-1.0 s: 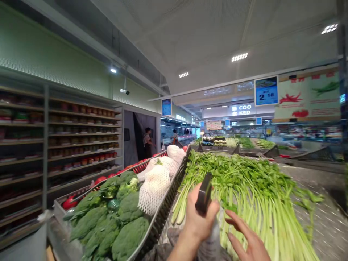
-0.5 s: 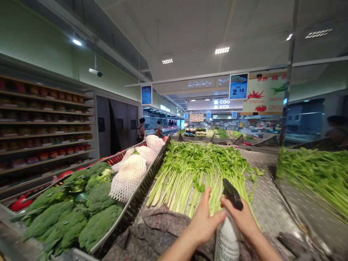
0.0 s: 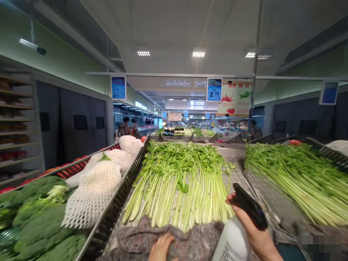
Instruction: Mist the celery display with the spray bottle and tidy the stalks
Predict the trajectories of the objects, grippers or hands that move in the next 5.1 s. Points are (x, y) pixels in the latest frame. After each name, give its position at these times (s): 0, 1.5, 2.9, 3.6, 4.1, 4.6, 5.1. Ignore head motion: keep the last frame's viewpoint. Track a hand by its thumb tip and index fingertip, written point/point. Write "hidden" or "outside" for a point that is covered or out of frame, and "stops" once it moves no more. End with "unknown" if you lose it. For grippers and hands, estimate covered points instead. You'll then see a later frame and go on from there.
white spray bottle with black trigger head: (235, 239) (214, 242) (198, 241) (198, 245) (200, 244) (199, 245) (198, 239)
leafy celery bunch: hidden hidden (169, 188) (163, 191) (167, 181) (166, 190) (166, 189)
grey speckled felt cloth: (177, 244) (163, 241) stops
left hand: (174, 260)/(175, 239) (133, 192)/(136, 184) (169, 204)/(166, 194) (158, 191)/(153, 185) (165, 188)/(162, 184) (160, 198)/(159, 194) (162, 212)/(162, 209)
right hand: (234, 207)/(231, 195) (212, 221)/(208, 202) (198, 217)/(196, 202) (201, 218)/(200, 202) (206, 220)/(203, 205) (200, 226)/(196, 212) (194, 221)/(191, 209)

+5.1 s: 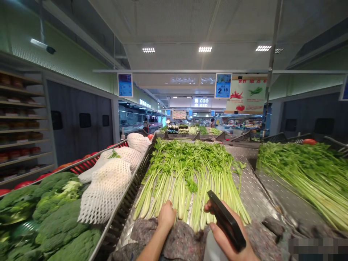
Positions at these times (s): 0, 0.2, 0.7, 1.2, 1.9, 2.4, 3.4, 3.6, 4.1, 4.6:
white spray bottle with black trigger head: (219, 243) (222, 245) (231, 248) (230, 246) (223, 239) (225, 241) (223, 245) (222, 246) (227, 239) (237, 244)
leafy celery bunch: (175, 187) (174, 187) (177, 188) (185, 153) (180, 192) (188, 200) (176, 188) (177, 188) stops
grey speckled felt cloth: (179, 239) (179, 239) (182, 240) (184, 194) (180, 240) (180, 240) (180, 240) (180, 240) (175, 238) (184, 247)
left hand: (171, 209)/(171, 206) (171, 210)/(169, 204) (173, 207)/(172, 205) (178, 154)/(177, 157) (169, 197)/(170, 198) (190, 212)/(188, 214) (180, 191)/(179, 194) (181, 192)/(179, 194) (200, 236)/(201, 213) (174, 260)/(179, 241)
right hand: (212, 223)/(209, 210) (217, 227)/(214, 212) (228, 228)/(223, 212) (229, 224)/(224, 208) (219, 217)/(214, 203) (222, 218)/(218, 203) unknown

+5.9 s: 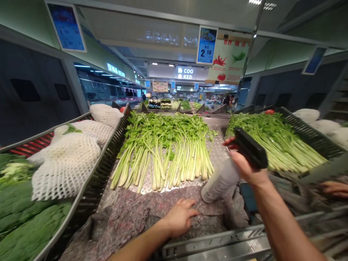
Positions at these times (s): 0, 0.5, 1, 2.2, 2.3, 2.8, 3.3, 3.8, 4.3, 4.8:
white spray bottle with black trigger head: (227, 174) (216, 176) (217, 187) (138, 203) (135, 206) (146, 195) (138, 202) (142, 195) (175, 198) (220, 189)
grey speckled felt cloth: (158, 214) (103, 225) stops
left hand: (186, 223)/(196, 216) (164, 187)/(166, 176) (120, 158)/(121, 152) (81, 146)/(94, 140) (80, 145)/(92, 139) (79, 142)/(92, 135) (81, 143)/(95, 136) (97, 135)/(108, 129) (110, 134)/(120, 128) (137, 130)/(143, 124)
right hand: (229, 152)/(229, 140) (213, 160)/(213, 150) (220, 168)/(223, 158) (134, 180)/(132, 172) (130, 184)/(128, 176) (144, 171)/(149, 163) (137, 179)/(140, 171) (141, 170)/(142, 162) (179, 170)/(180, 161) (222, 166)/(222, 158)

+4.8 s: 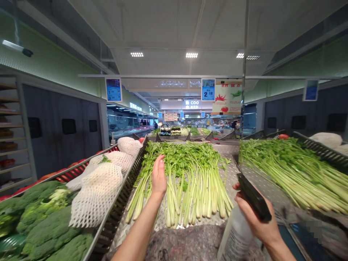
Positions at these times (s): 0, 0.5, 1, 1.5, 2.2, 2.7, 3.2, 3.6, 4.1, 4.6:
white spray bottle with black trigger head: (240, 223) (247, 226) (246, 225) (229, 216) (204, 215) (188, 210) (171, 207) (167, 204) (167, 205) (172, 204)
left hand: (161, 161)/(164, 155) (174, 161)/(176, 156) (173, 161)/(176, 156) (163, 163)/(166, 159) (149, 165)/(152, 160) (143, 158)/(147, 153) (135, 158)/(139, 153) (142, 156)/(146, 153) (144, 159)/(148, 155) (141, 159)/(145, 155)
right hand: (238, 197)/(237, 188) (247, 201)/(245, 193) (245, 198)/(244, 189) (228, 193)/(227, 184) (199, 195)/(198, 187) (182, 188)/(179, 180) (164, 180)/(161, 175) (160, 174)/(159, 171) (160, 179)/(160, 174) (170, 181)/(169, 174)

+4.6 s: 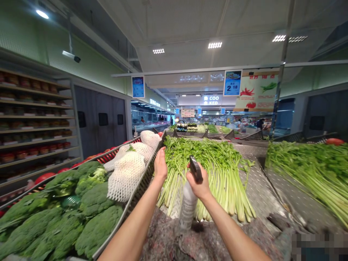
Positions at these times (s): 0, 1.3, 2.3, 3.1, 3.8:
white spray bottle with black trigger head: (189, 196) (247, 202) (247, 203) (203, 195) (183, 200)
left hand: (161, 151)/(165, 147) (178, 148)/(181, 145) (175, 149)/(178, 146) (158, 149)/(161, 146) (148, 152)/(152, 148)
right hand: (188, 174)/(187, 167) (244, 168)/(243, 163) (243, 169)/(240, 163) (199, 163)/(198, 158) (177, 167)/(175, 164)

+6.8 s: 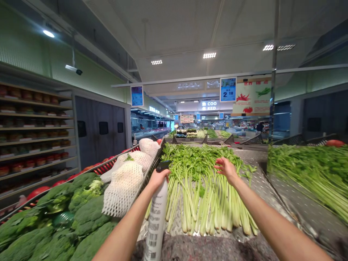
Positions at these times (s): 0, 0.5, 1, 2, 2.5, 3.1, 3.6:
white spray bottle with black trigger head: (158, 210) (166, 216) (169, 214) (164, 219) (172, 219) stops
left hand: (170, 171)/(170, 172) (174, 179)/(173, 184) (176, 172)/(175, 173) (169, 177)/(170, 177) (182, 178)/(181, 181) (181, 176)/(180, 178) (183, 177)/(183, 177)
right hand: (222, 157)/(217, 159) (225, 159)/(217, 158) (205, 171)/(206, 164) (206, 175)/(209, 165) (211, 176)/(214, 166) (209, 177)/(213, 167) (210, 179)/(213, 168)

